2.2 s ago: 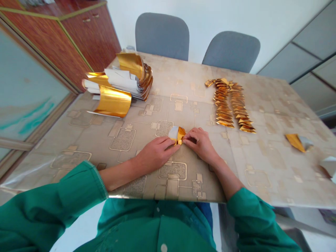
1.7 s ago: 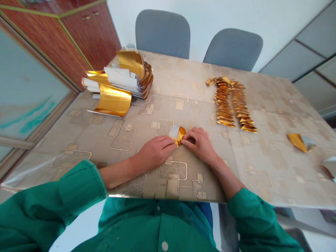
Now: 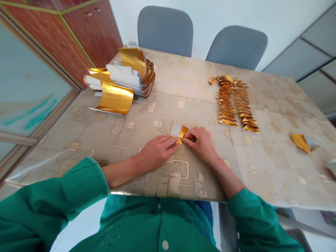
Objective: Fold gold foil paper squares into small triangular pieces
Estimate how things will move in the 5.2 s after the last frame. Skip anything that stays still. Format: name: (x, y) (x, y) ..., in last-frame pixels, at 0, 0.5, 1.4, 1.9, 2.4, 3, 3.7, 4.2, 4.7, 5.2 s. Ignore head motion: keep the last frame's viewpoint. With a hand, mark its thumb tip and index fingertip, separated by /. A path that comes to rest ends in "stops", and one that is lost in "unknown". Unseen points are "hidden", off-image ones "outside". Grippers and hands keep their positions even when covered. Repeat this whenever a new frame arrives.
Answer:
left hand: (175, 150)/(180, 146) (175, 151)/(181, 147) (176, 149)/(182, 144) (175, 150)/(181, 147) (173, 149)/(177, 147) (172, 141)/(175, 141) (173, 138)/(174, 139) (174, 138)/(174, 138) (171, 133)/(172, 134) (170, 132)/(170, 133)
right hand: (183, 138)/(186, 141) (185, 137)/(187, 137) (186, 138)/(188, 137) (190, 137)/(191, 137) (188, 141)/(185, 139) (184, 143)/(180, 143) (185, 139)/(181, 138) (185, 137)/(182, 137) (183, 135)/(182, 135) (182, 130)/(182, 131)

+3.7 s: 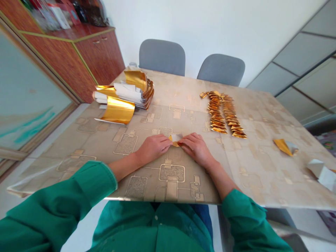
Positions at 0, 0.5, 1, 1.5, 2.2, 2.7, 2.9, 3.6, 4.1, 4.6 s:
left hand: (170, 144)/(171, 146) (170, 145)/(171, 145) (168, 140)/(169, 141) (167, 140)/(167, 141) (167, 139)/(168, 139) (166, 140)/(166, 138) (168, 140)/(168, 140) (167, 141)/(173, 141) (168, 142)/(174, 142) (158, 146)/(168, 144)
right hand: (181, 145)/(177, 144) (181, 143)/(178, 144) (179, 141)/(178, 142) (178, 138)/(178, 138) (178, 138)/(178, 139) (179, 137)/(178, 138) (179, 137)/(179, 139) (177, 140)/(174, 137) (175, 138)/(174, 137) (178, 138)/(178, 138)

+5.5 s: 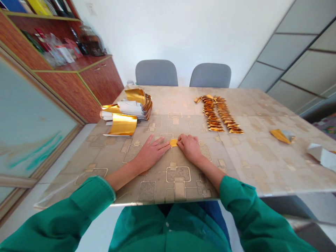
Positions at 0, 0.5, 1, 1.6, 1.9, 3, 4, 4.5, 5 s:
small folded gold foil piece: (174, 143) (175, 142) (174, 143) (175, 144) (175, 143) (169, 136) (172, 142) (172, 144) (174, 141)
left hand: (164, 151)/(171, 148) (170, 143)/(171, 145) (172, 142)/(173, 144) (169, 142)/(172, 141) (169, 141)/(169, 139) (173, 140)/(177, 134) (173, 140)/(179, 139) (173, 142)/(178, 137) (172, 141)/(174, 137)
right hand: (179, 142)/(179, 141) (179, 142)/(178, 143) (175, 144)/(174, 145) (181, 142)/(179, 143) (183, 141)/(181, 142) (172, 144)/(172, 143) (173, 144)/(171, 137) stops

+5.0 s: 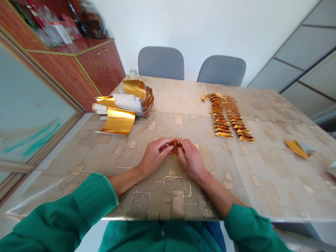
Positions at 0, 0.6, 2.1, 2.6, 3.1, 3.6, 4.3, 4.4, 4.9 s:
left hand: (173, 147)/(176, 142) (176, 151)/(174, 145) (176, 148)/(174, 144) (172, 150)/(171, 145) (172, 149)/(171, 145) (170, 150)/(169, 148) (170, 149)/(170, 146) (169, 149)/(170, 146) (169, 149)/(172, 144)
right hand: (179, 148)/(172, 140) (181, 145)/(174, 142) (180, 149)/(174, 143) (177, 150)/(175, 141) (180, 149)/(177, 144) (182, 148)/(180, 145) (183, 147)/(181, 146) stops

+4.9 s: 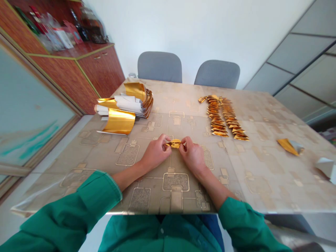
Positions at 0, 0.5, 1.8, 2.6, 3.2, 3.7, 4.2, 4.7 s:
small folded gold foil piece: (175, 143) (174, 145) (243, 141) stops
left hand: (168, 148)/(171, 143) (167, 146)/(170, 144) (170, 143)/(171, 143) (170, 144)/(172, 144) (170, 144)/(172, 145) (170, 144)/(172, 145) (138, 97)/(145, 92) unknown
right hand: (183, 145)/(181, 145) (179, 146)/(178, 146) (249, 142)/(249, 142) (249, 142)/(249, 143) (248, 141)/(249, 139) (248, 142)/(249, 139) (239, 135)/(237, 132) (217, 134)/(215, 133)

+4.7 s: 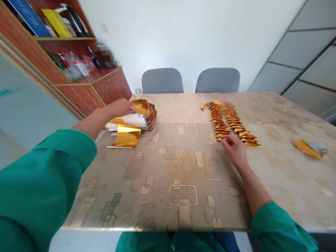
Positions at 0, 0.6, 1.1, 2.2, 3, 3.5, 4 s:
gold foil square with white back: (143, 111) (144, 116) (187, 160) (178, 157) (180, 152) stops
right hand: (222, 140)/(219, 139) (217, 141)/(214, 137) (196, 159)/(191, 148) (188, 158)/(194, 164) (190, 156)/(191, 152) (189, 154)/(191, 155) (189, 158)/(187, 159)

